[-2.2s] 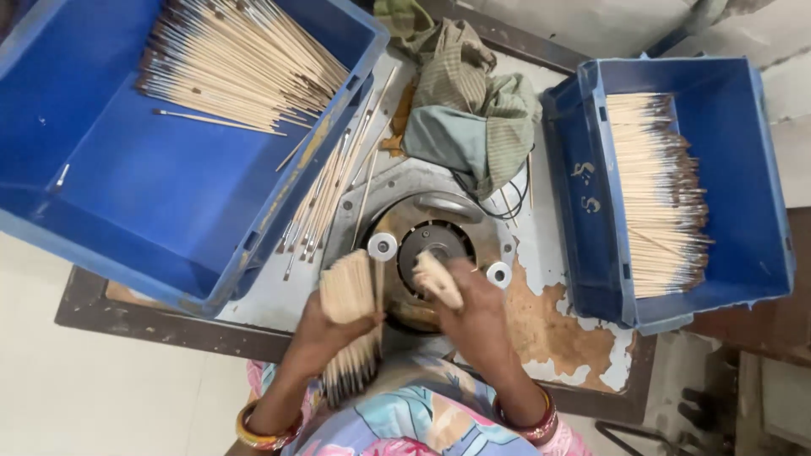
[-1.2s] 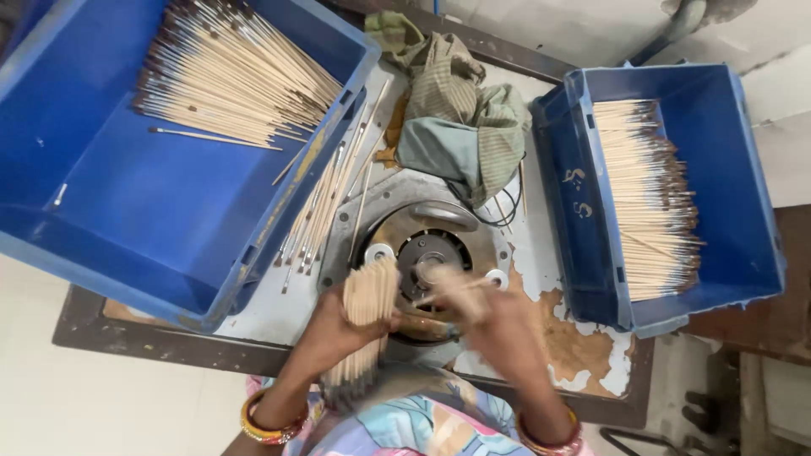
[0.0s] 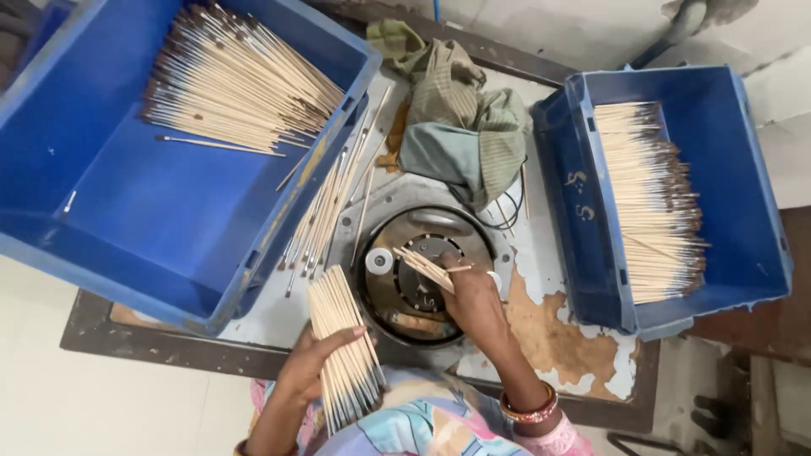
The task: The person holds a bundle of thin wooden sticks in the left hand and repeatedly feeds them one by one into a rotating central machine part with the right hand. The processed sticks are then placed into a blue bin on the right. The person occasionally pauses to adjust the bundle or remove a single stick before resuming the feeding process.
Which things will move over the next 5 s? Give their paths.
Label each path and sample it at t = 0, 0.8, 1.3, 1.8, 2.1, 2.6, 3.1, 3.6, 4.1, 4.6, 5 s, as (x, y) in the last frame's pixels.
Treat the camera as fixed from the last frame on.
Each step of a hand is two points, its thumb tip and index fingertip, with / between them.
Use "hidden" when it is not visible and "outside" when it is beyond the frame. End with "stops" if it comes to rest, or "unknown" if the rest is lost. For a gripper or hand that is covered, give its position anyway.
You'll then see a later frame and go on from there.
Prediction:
large bundle of wooden brush sticks: (345, 348) (334, 347) (356, 319) (348, 336) (349, 319) (349, 326) (373, 329) (361, 331) (318, 344) (292, 356) (292, 353)
small bunch of wooden brush sticks: (427, 269) (424, 265) (472, 268) (423, 292) (461, 263) (422, 282) (404, 294) (678, 246) hidden hidden hidden
single wooden brush stick: hidden hidden hidden hidden hidden hidden (447, 185) (370, 192) hidden hidden hidden
left hand: (355, 329)/(351, 308) (343, 322)/(339, 307) (383, 317)/(379, 302) (371, 339)/(365, 315) (379, 309)/(372, 296) (370, 325)/(367, 304) (391, 327)/(395, 302) (385, 324)/(383, 311) (338, 329)/(336, 318) (305, 334)/(303, 324) (306, 333)/(303, 321)
right hand: (446, 282)/(442, 261) (443, 278)/(440, 259) (467, 279)/(478, 268) (430, 305)/(431, 279) (472, 281)/(475, 260) (418, 305)/(428, 274) (409, 318)/(410, 299) (675, 245)/(682, 237) (508, 193)/(512, 182) (353, 165)/(360, 163) (349, 171)/(345, 169)

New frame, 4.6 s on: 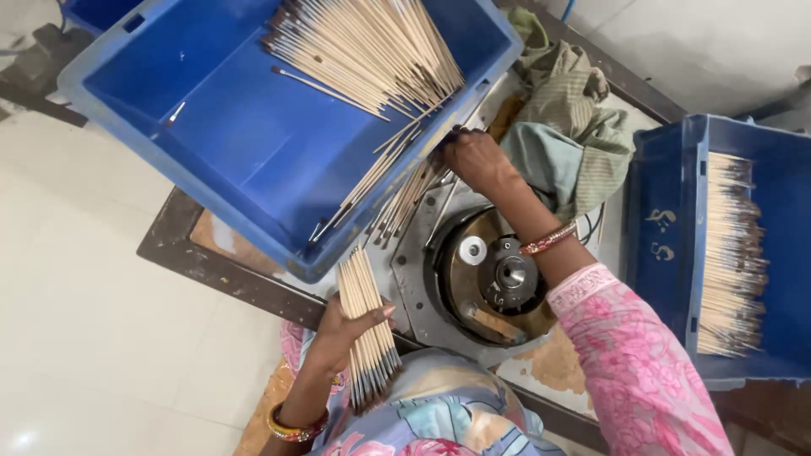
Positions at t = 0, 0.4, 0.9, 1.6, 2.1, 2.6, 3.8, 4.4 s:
large bundle of wooden brush sticks: (367, 327) (369, 324) (366, 327) (432, 314) (427, 313) (414, 321) (462, 313) (413, 316)
single wooden brush stick: hidden hidden (444, 185) (603, 287) (618, 315) (543, 282) hidden hidden
small bunch of wooden brush sticks: hidden hidden hidden hidden hidden hidden (491, 317) (546, 275)
left hand: (387, 310)/(380, 298) (389, 308)/(382, 296) (385, 310)/(380, 301) (456, 305)/(442, 286) (448, 298)/(433, 282) (431, 308)/(426, 293) (477, 331)/(478, 298) (432, 315)/(424, 290)
right hand: (452, 154)/(456, 154) (451, 160)/(447, 157) (471, 186)/(456, 173) (625, 312)/(618, 300) (633, 310)/(610, 306) (530, 277)/(531, 273) (506, 333)/(504, 320) (530, 281)/(528, 275)

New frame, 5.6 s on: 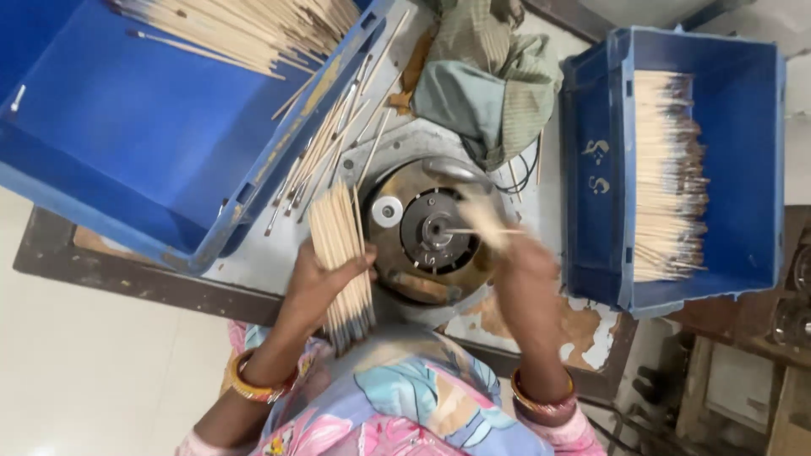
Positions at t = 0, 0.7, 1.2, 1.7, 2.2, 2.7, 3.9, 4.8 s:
large bundle of wooden brush sticks: (342, 263) (358, 277) (339, 298) (336, 299) (360, 290) (335, 303) (348, 288) (346, 298)
small bunch of wooden brush sticks: (485, 220) (505, 268) (455, 239) (443, 228) (421, 280) (439, 232) (531, 261) (441, 232)
left hand: (373, 266)/(363, 248) (384, 285)/(386, 266) (359, 294)/(356, 274) (352, 275)/(350, 262) (385, 299)/(386, 270) (351, 296)/(347, 272) (382, 293)/(382, 275) (369, 272)/(366, 264)
right hand: (501, 236)/(499, 217) (465, 288)/(456, 267) (447, 248)/(441, 235) (467, 254)/(465, 224) (429, 303)/(425, 284) (453, 253)/(447, 232) (481, 278)/(472, 263) (478, 257)/(465, 234)

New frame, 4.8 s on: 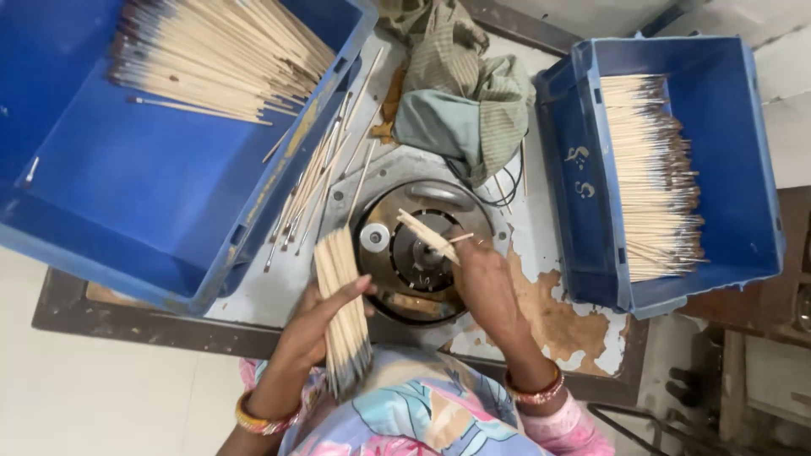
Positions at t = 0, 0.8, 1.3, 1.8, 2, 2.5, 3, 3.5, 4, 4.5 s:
large bundle of wooden brush sticks: (342, 310) (341, 309) (350, 299) (331, 320) (336, 309) (337, 314) (354, 305) (336, 312) (338, 320) (362, 295)
small bunch of wooden brush sticks: (430, 237) (426, 236) (383, 292) (418, 242) (432, 252) (420, 239) (444, 271) (432, 249) (417, 245) (407, 285)
left hand: (362, 283)/(360, 276) (360, 288)/(362, 278) (371, 316)/(374, 289) (341, 297)/(338, 283) (360, 306)/(355, 290) (352, 296)/(351, 281) (378, 304)/(381, 285) (357, 305)/(352, 284) (356, 291)/(353, 278) (385, 310)/(386, 278)
right hand: (469, 258)/(454, 236) (469, 264)/(457, 236) (408, 305)/(396, 286) (447, 260)/(444, 235) (437, 270)/(423, 250) (443, 258)/(443, 235) (426, 300)/(429, 283) (438, 259)/(438, 232) (446, 262)/(441, 237) (413, 308)/(410, 292)

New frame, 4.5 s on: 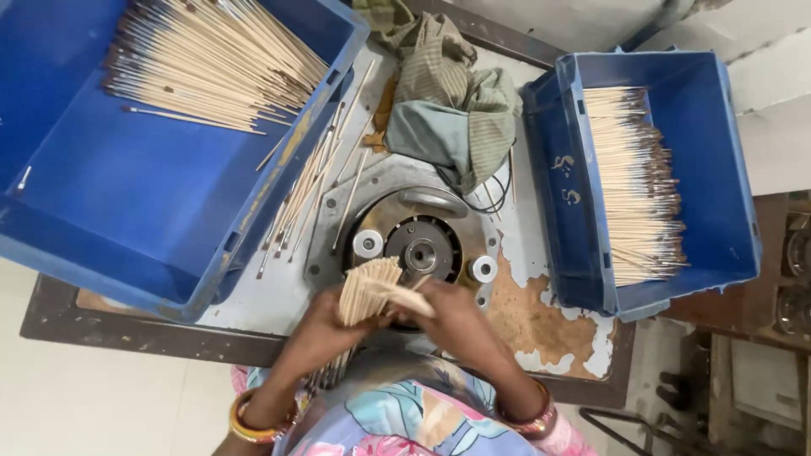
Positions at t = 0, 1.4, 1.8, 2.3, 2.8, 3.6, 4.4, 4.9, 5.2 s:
large bundle of wooden brush sticks: (359, 307) (335, 327) (341, 306) (343, 316) (333, 306) (331, 321) (334, 319) (346, 318) (332, 324)
small bunch of wooden brush sticks: (403, 296) (433, 261) (423, 248) (404, 282) (414, 251) (410, 251) (414, 254) (420, 291) (411, 252)
left hand: (382, 321)/(382, 290) (358, 322)/(354, 306) (372, 298)/(365, 290) (373, 324)/(365, 297) (347, 300)/(345, 288) (348, 306)/(343, 295) (347, 303)/(348, 291) (374, 316)/(374, 301) (349, 303)/(347, 290)
right hand: (409, 319)/(406, 303) (436, 278)/(429, 256) (458, 262)/(453, 249) (417, 293)/(415, 271) (441, 268)/(441, 236) (432, 267)/(434, 236) (437, 267)/(437, 236) (412, 320)/(415, 303) (435, 268)/(436, 237)

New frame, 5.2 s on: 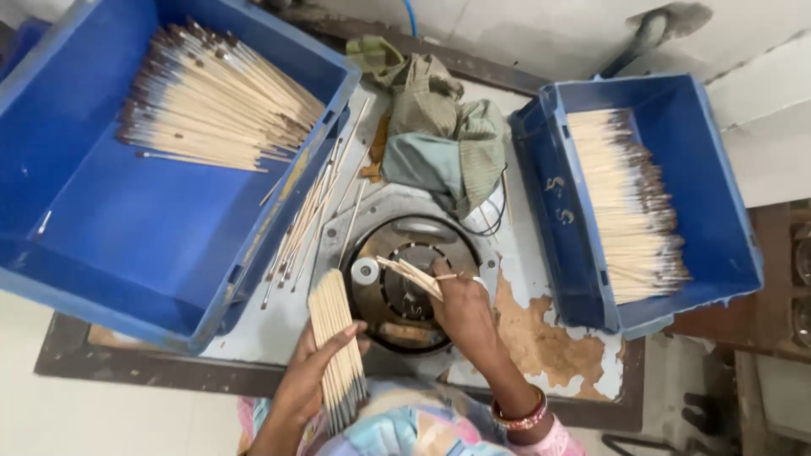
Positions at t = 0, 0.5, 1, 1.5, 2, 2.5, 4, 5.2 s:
large bundle of wooden brush sticks: (337, 351) (357, 343) (332, 341) (334, 356) (337, 353) (357, 341) (341, 342) (341, 344)
small bunch of wooden brush sticks: (412, 277) (414, 320) (500, 287) (427, 286) (414, 278) (386, 333) (440, 295) (426, 281)
left hand: (353, 329)/(351, 317) (383, 355)/(382, 334) (356, 331)/(351, 322) (357, 344)/(355, 330) (351, 330)/(345, 315) (378, 350)/(376, 327) (364, 342)/(364, 327) (360, 328)/(360, 318)
right hand: (436, 292)/(435, 262) (411, 346)/(406, 323) (470, 285)/(472, 270) (425, 297)/(425, 276) (438, 292)/(433, 262) (399, 355)/(398, 333) (421, 301)/(417, 278) (455, 286)/(448, 266)

